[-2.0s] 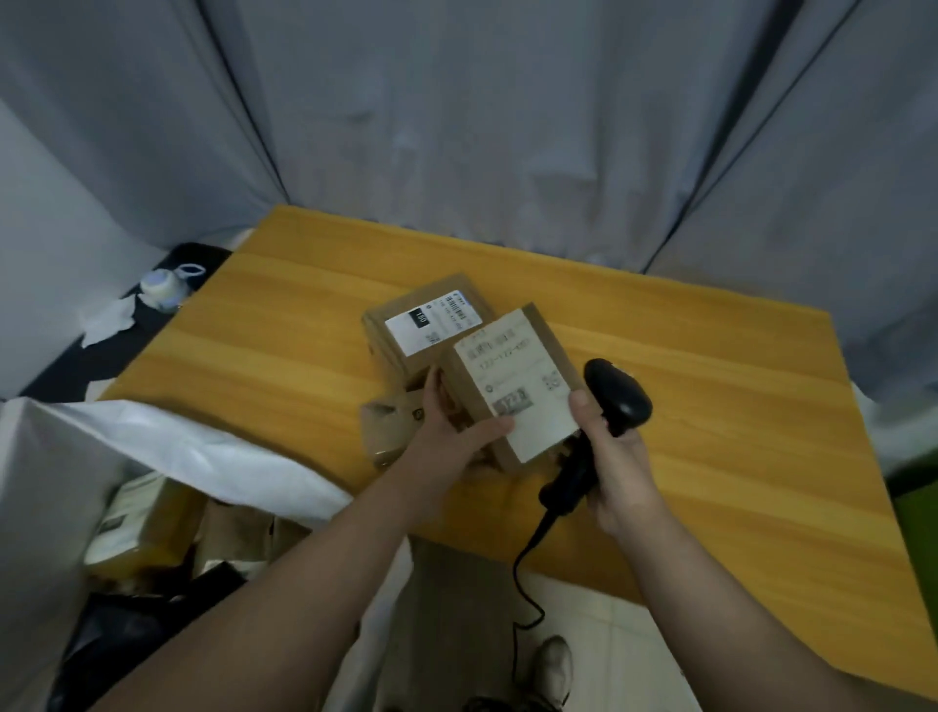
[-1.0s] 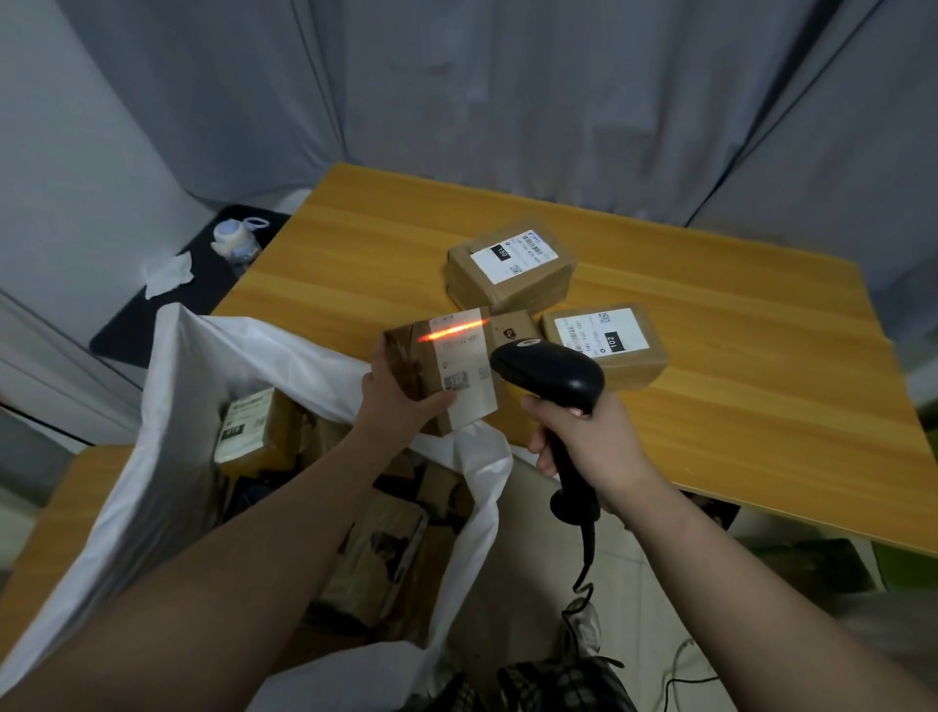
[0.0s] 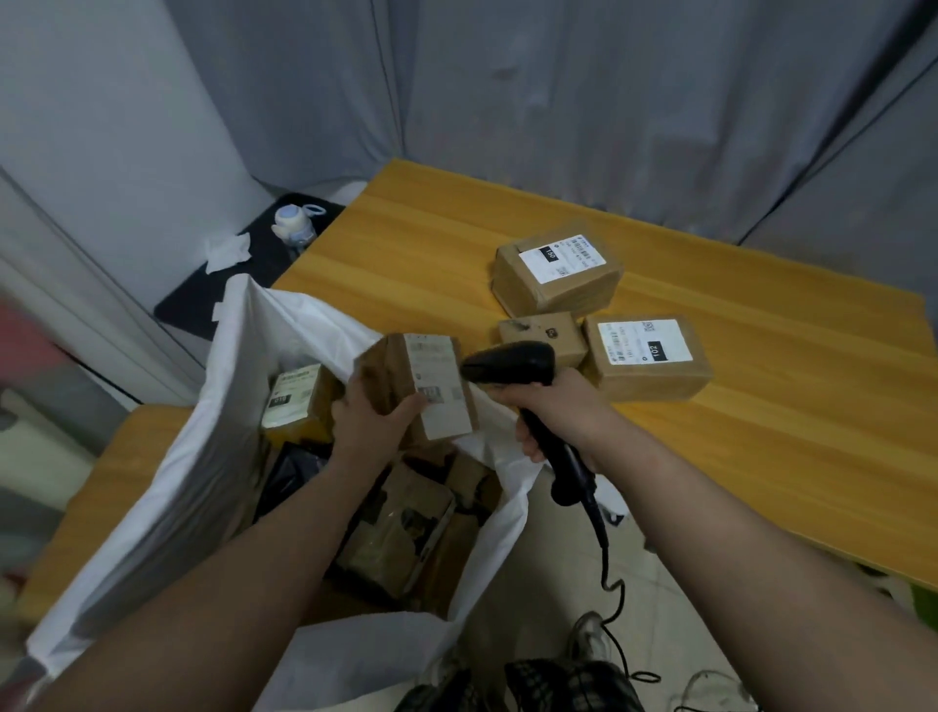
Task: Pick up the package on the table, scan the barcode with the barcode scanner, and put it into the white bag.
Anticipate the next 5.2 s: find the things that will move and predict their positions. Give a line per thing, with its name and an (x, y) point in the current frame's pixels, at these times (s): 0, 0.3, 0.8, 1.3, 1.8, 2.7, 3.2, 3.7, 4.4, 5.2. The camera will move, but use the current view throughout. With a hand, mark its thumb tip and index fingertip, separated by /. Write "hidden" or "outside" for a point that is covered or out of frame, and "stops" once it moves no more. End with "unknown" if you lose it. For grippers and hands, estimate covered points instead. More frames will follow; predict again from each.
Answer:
black barcode scanner: (529, 391) (497, 409) (570, 405) (665, 390) (662, 366) (661, 361) (653, 369) (609, 389) (543, 438) (705, 410)
cardboard box with moody lettering: (418, 389) (326, 397) (313, 437) stops
small cardboard box: (542, 336) (542, 336) (542, 336) (561, 336) (572, 352) (526, 308) (519, 315) (494, 337) (416, 468) (466, 488)
left hand: (427, 388)/(363, 368) (342, 446)/(314, 385) (448, 387)/(431, 367) (550, 374)/(541, 308) (544, 348)/(541, 351) (527, 348)/(480, 285) (519, 351)/(475, 289) (491, 353)/(450, 312) (429, 446)/(414, 419) (590, 373)/(571, 337)
right hand: (491, 391)/(502, 410) (460, 405)/(471, 423) (536, 402)/(546, 422) (632, 386)/(645, 403) (627, 367)/(637, 363) (623, 369)/(644, 375) (621, 371)/(633, 381) (576, 402)/(594, 412) (538, 473)/(548, 430) (680, 436)/(701, 421)

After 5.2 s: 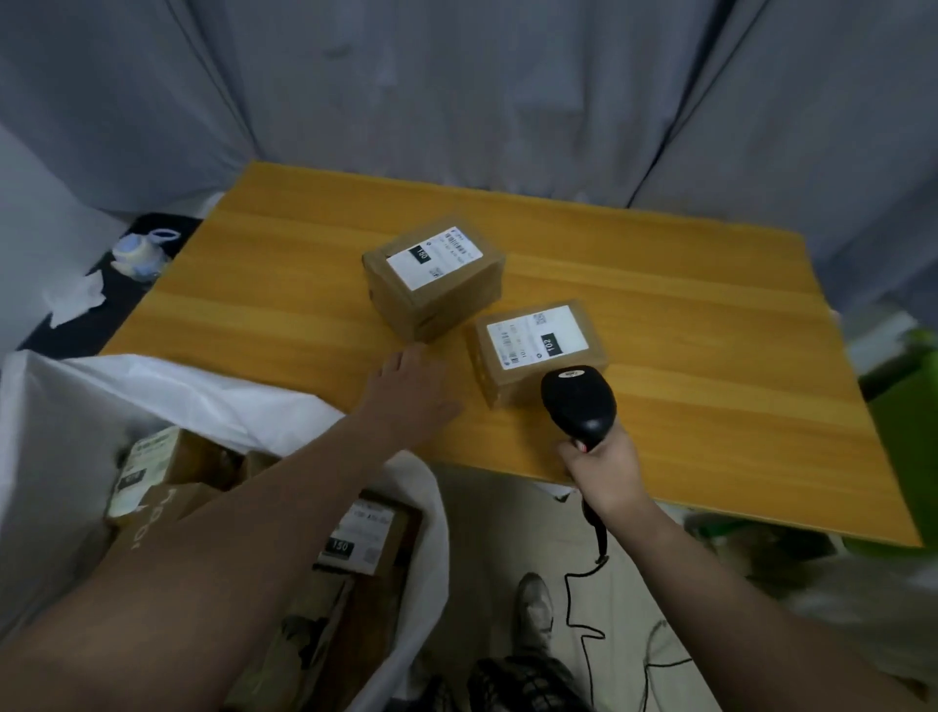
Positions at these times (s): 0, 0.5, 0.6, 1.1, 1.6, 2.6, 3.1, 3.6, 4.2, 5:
black barcode scanner: (582, 415) (651, 337) (625, 339) (632, 326) (608, 312) (618, 324) (537, 369) (404, 515) (429, 529) (435, 463)
cardboard box labeled 102: (538, 349) (537, 351) (557, 367) (561, 315) (507, 317) (496, 326) (436, 366) (237, 514) (256, 609) (273, 597)
left hand: (460, 395)/(438, 355) (511, 361)/(492, 357) (518, 365)/(504, 345) (564, 306)/(511, 270) (512, 303)/(456, 256) (505, 307)/(445, 260) (435, 352)/(361, 310) (221, 537)/(144, 462) (250, 606)/(228, 506) (298, 476)/(274, 466)
right hand: (563, 446)/(577, 430) (630, 365)/(641, 351) (610, 364)/(609, 345) (611, 346)/(607, 329) (584, 330)/(594, 339) (593, 338)/(600, 349) (508, 394)/(522, 405) (387, 545)/(400, 546) (416, 568)/(436, 540) (420, 495)/(434, 491)

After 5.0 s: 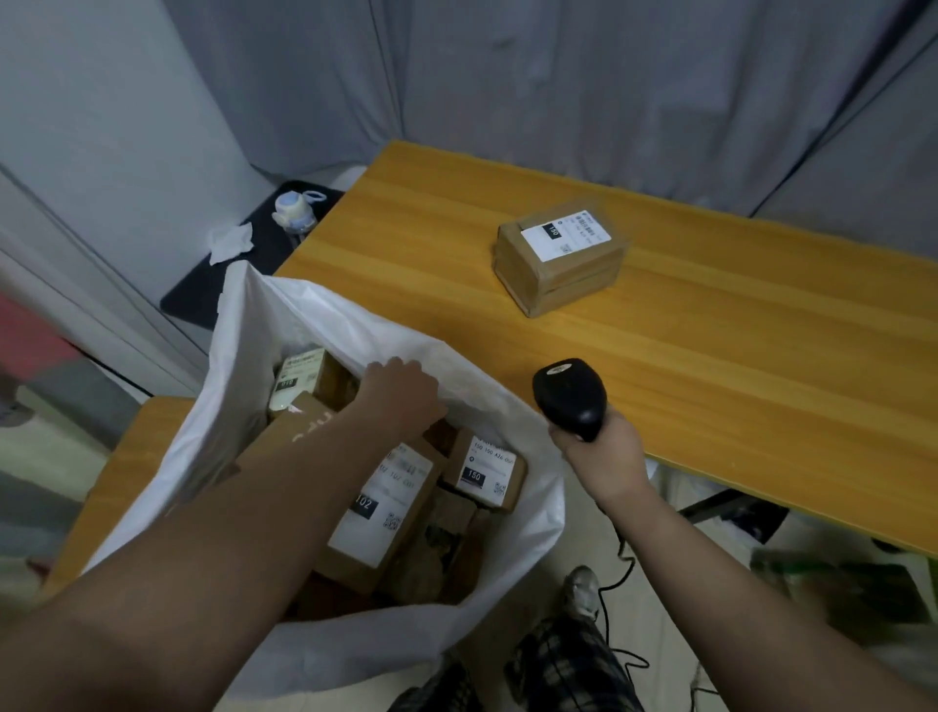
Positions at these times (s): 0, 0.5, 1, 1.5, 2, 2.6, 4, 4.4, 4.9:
black barcode scanner: (572, 402) (677, 289) (687, 268) (690, 274) (676, 279) (697, 275) (549, 413) (545, 391) (575, 428)
large taped cardboard box labeled 150: (560, 255) (560, 255) (598, 270) (616, 289) (616, 289) (624, 288) (406, 440) (408, 428) (425, 433)
left hand: (447, 395)/(423, 386) (549, 268)/(530, 249) (584, 276)/(551, 286) (561, 291)/(542, 295) (542, 290)/(525, 290) (596, 283)/(573, 301) (343, 467)/(419, 395) (492, 457)/(488, 386) (482, 417)/(462, 383)
right hand: (553, 429)/(568, 426) (655, 303)/(666, 302) (661, 270)/(667, 282) (663, 275)/(668, 283) (653, 277)/(653, 286) (669, 271)/(673, 274) (547, 454)/(555, 413) (532, 425)/(537, 408) (560, 463)/(570, 428)

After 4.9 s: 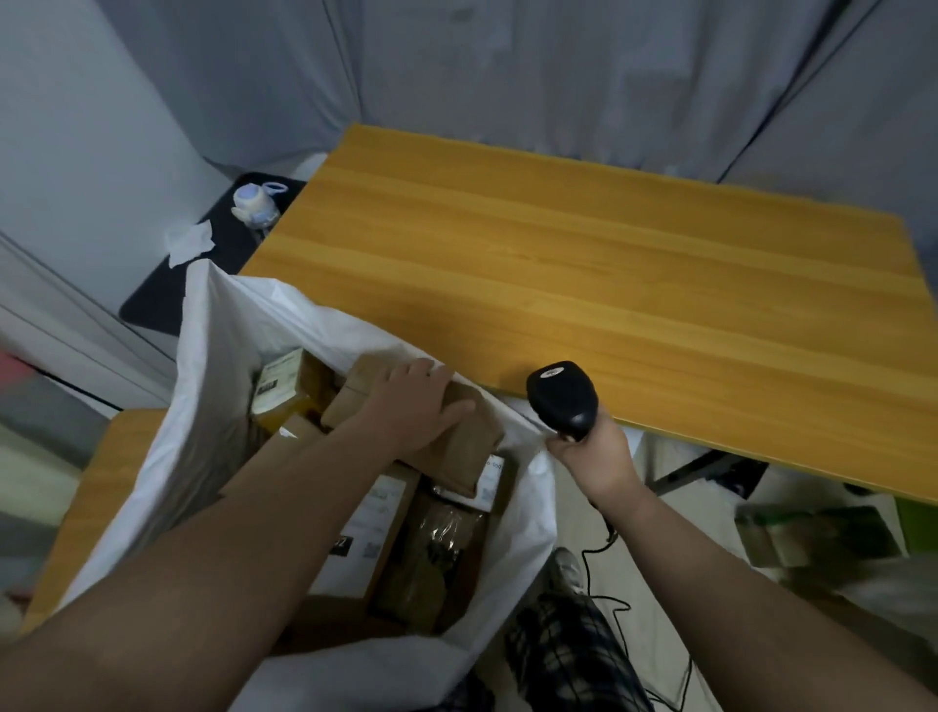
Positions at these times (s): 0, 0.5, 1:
black barcode scanner: (564, 404) (781, 326) (867, 330)
large taped cardboard box labeled 150: (415, 421) (474, 419) hidden
left hand: (471, 400)/(448, 368) (591, 322)/(585, 287) (747, 304)/(727, 284)
right hand: (552, 439)/(559, 404) (762, 336)/(783, 334) (848, 352)/(866, 348)

